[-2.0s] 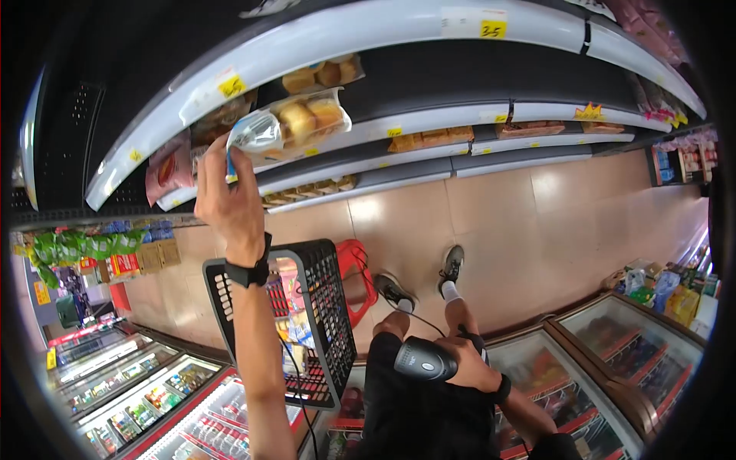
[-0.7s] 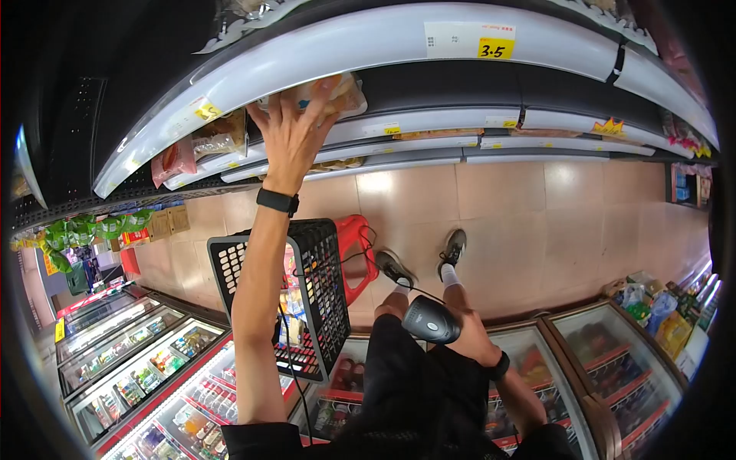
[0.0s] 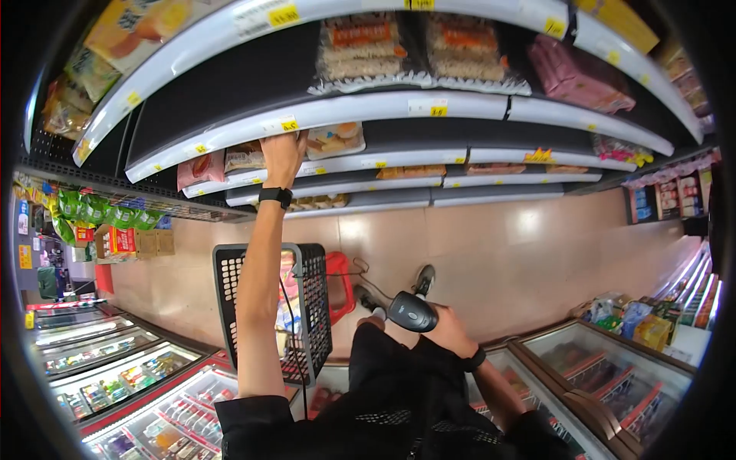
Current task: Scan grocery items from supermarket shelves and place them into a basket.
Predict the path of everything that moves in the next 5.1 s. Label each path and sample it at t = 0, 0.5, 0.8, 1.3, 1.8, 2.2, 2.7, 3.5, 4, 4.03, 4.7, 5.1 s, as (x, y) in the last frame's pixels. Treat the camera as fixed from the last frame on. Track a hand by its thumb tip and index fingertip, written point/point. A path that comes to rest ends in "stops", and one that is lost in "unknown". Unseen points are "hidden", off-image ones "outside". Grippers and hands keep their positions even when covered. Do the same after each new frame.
black handheld barcode scanner: (413, 312) (405, 313) (386, 301) (457, 284) (479, 280) (472, 281) (478, 284) (472, 294) (473, 301) (474, 302) (467, 296) (452, 312)
dark grey plastic shopping basket: (282, 310) (282, 310) (282, 310) (274, 308) (285, 315) (297, 316) (301, 312) (328, 310) (334, 304) stops
blue and clear cake packet: hidden hidden hidden hidden hidden hidden hidden hidden (329, 321) (327, 317) (350, 306) (383, 295)
left hand: (306, 127)/(296, 117) (292, 287)/(280, 274) (319, 348)/(300, 330) (309, 336)/(296, 325) (315, 334)/(311, 333) (334, 342)/(329, 338) (344, 337)/(335, 330) (381, 334)/(369, 329) (361, 314)/(347, 304) (362, 316)/(349, 301) (358, 324)/(342, 307) (352, 286)/(383, 277)
right hand: (416, 322)/(419, 309) (404, 327)/(411, 314) (390, 319)/(390, 300) (459, 301)/(459, 282) (483, 295)/(481, 279) (479, 297)/(475, 282) (484, 300)/(481, 286) (480, 309)/(477, 294) (478, 315)/(478, 298) (478, 316)/(479, 299) (468, 315)/(470, 291) (467, 322)/(450, 300)

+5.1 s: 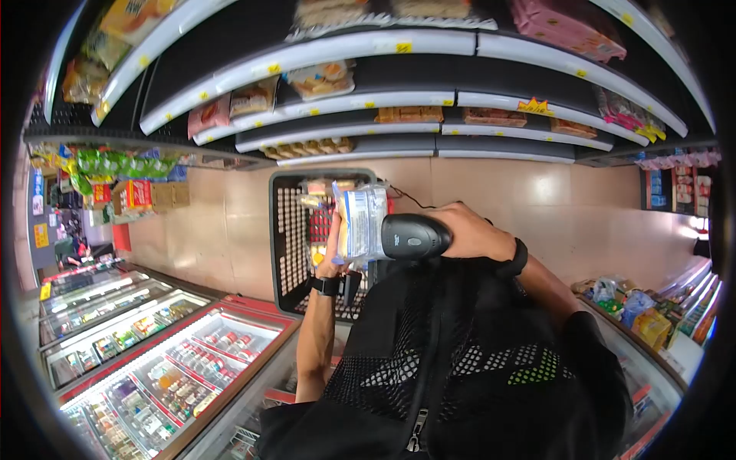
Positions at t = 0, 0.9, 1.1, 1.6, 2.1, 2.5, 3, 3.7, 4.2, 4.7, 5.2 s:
black handheld barcode scanner: (414, 236) (539, 186) (545, 196) (545, 209) (494, 206) (430, 235) (420, 246) (372, 261) (501, 203) (544, 216) (535, 206)
blue and clear cake packet: (361, 223) (451, 119) (429, 71) (410, 74) stops
blue and clear cake packet: hidden hidden hidden hidden (343, 254) (343, 254) (343, 251) (337, 242) (453, 143) (488, 79) (467, 79)
left hand: (330, 210)/(363, 207) (465, 137)/(444, 111) (425, 91)/(428, 54) (407, 88)/(415, 58) (333, 174)/(329, 174) (344, 269)/(341, 276) (349, 254)/(348, 259) (345, 257)/(343, 245) (447, 136)/(452, 138) (479, 86)/(489, 64) (464, 92)/(475, 62)
right hand: (429, 249)/(412, 224) (543, 207)/(536, 183) (548, 215)/(544, 194) (545, 224)/(546, 210) (499, 221)/(494, 203) (434, 253)/(433, 234) (425, 259)/(422, 236) (390, 256)/(379, 251) (508, 217)/(505, 203) (547, 228)/(546, 208) (539, 216)/(538, 203)

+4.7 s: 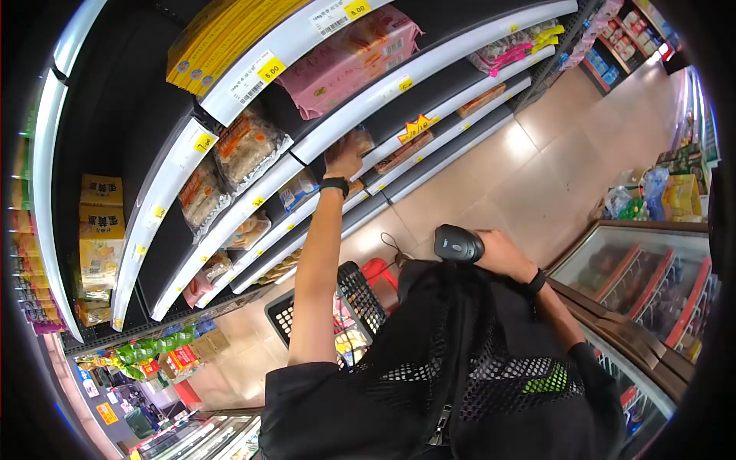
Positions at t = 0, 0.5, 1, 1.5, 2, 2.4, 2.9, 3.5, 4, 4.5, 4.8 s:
black handheld barcode scanner: (458, 244) (445, 241) (442, 243) (401, 272) (363, 315) (403, 311) (343, 316) (300, 335) (375, 266) (461, 185) (472, 175)
blue and clear cake packet: (357, 143) (342, 154) (342, 153) (334, 160) stops
blue and clear cake packet: hidden hidden hidden hidden hidden (317, 304) (299, 326) (286, 317) (339, 229) (380, 118) (404, 109)
left hand: (354, 153)/(350, 127) (348, 167)/(341, 132) (338, 167)/(328, 138) (348, 335)/(345, 334) (329, 334)/(321, 333) (322, 299)/(323, 306) (311, 337)/(311, 332) (304, 333)/(305, 331) (339, 256)/(342, 249) (382, 117)/(378, 97) (415, 116)/(401, 92)
right hand: (465, 254)/(458, 234) (452, 248)/(448, 234) (451, 251)/(446, 236) (415, 273)/(406, 263) (374, 316)/(362, 305) (418, 318)/(403, 300) (352, 326)/(349, 310) (313, 346)/(313, 329) (386, 284)/(382, 263) (472, 203)/(464, 184) (482, 188)/(473, 177)

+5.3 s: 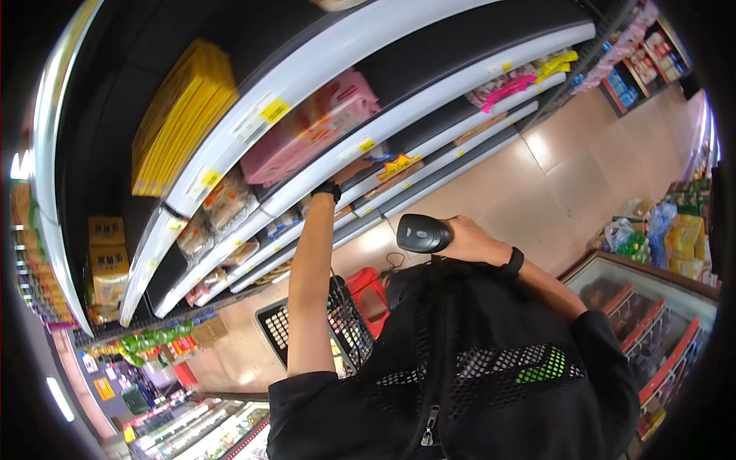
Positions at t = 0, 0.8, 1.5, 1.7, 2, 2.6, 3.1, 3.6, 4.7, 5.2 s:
black handheld barcode scanner: (423, 233) (357, 296) (355, 307) (358, 300) (364, 302) (347, 324) (331, 340) (298, 358) (411, 271) (423, 257)
blue and clear cake packet: (374, 160) (283, 213) (283, 215) (275, 220) stops
blue and clear cake packet: hidden hidden hidden hidden hidden (332, 364) (335, 368) (293, 349) (323, 186) (325, 189)
left hand: (365, 158)/(356, 139) (282, 225)/(271, 205) (284, 233)/(269, 217) (272, 272)/(261, 259) (315, 358)/(305, 355) (350, 369)/(330, 358) (346, 367)/(330, 361) (289, 355)/(303, 346) (333, 195)/(317, 176) (325, 179)/(318, 165)
right hand: (431, 249)/(432, 237) (360, 311)/(363, 293) (359, 321)/(362, 308) (365, 312)/(366, 301) (373, 310)/(371, 299) (350, 335)/(348, 319) (334, 350)/(331, 335) (303, 367)/(300, 354) (419, 287)/(411, 262) (432, 272)/(427, 250)

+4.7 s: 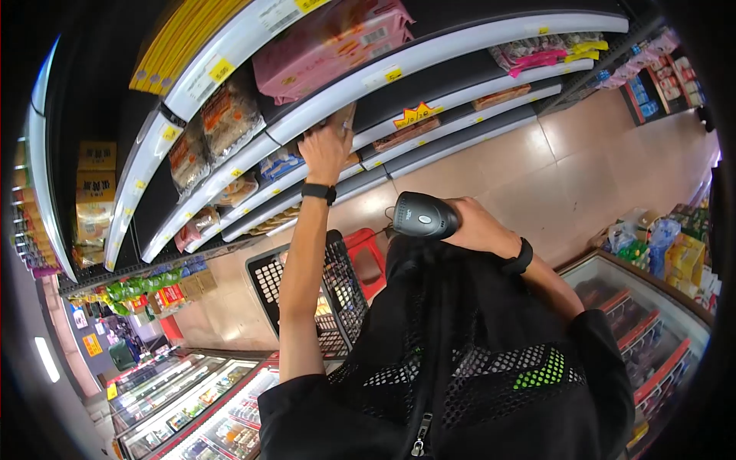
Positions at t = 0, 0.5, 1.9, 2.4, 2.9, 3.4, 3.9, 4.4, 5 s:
black handheld barcode scanner: (425, 216) (440, 204) (451, 206) (448, 211) (417, 214) (327, 250) (318, 263) (333, 265) (273, 317)
blue and clear cake packet: (331, 298) (331, 298) (331, 298) (331, 298) (331, 298) (331, 298) (331, 298) (343, 294) (266, 333)
left hand: (346, 132)/(331, 111) (340, 117)/(334, 101) (341, 138)/(341, 99) (331, 137)/(332, 104) (362, 196)/(359, 193) (294, 317)/(288, 316) (346, 303)/(329, 292) (352, 297)/(341, 293) (279, 338)/(276, 335)
right hand: (433, 234)/(426, 208) (448, 221)/(444, 198) (459, 221)/(453, 196) (460, 227)/(453, 204) (421, 233)/(419, 208) (337, 263)/(329, 248) (323, 275)/(319, 261) (337, 280)/(337, 265) (280, 320)/(274, 313)

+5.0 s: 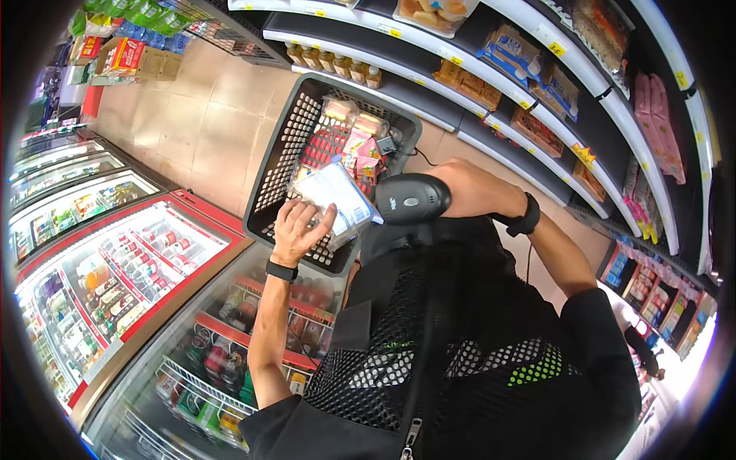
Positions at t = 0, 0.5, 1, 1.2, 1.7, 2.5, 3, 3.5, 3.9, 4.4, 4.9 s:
black handheld barcode scanner: (412, 198) (484, 200) (556, 261) (565, 275) (580, 249) (582, 207) (583, 209) (580, 213) (582, 233) (549, 259) (551, 261)
blue and clear cake packet: (337, 201) (401, 161) (544, 144) (576, 124) (480, 40) (525, 71) (539, 76) (543, 78) (555, 78) stops
left hand: (321, 212)/(334, 209) (385, 180)/(371, 154) (534, 120)/(525, 123) (574, 128)/(563, 86) (467, 12)/(472, 2) (521, 53)/(506, 46) (541, 72)/(524, 50) (540, 73)/(539, 50) (536, 106)/(526, 101) (409, 187)/(398, 171) (375, 209)/(372, 193)
right hand: (431, 212)/(417, 193) (487, 228)/(485, 200) (551, 275)/(554, 256) (560, 287)/(564, 272) (577, 260)/(580, 249) (581, 218)/(579, 213) (582, 218)/(580, 215) (577, 224)/(578, 215) (578, 244)/(579, 234) (547, 271)/(548, 259) (547, 276)/(549, 261)

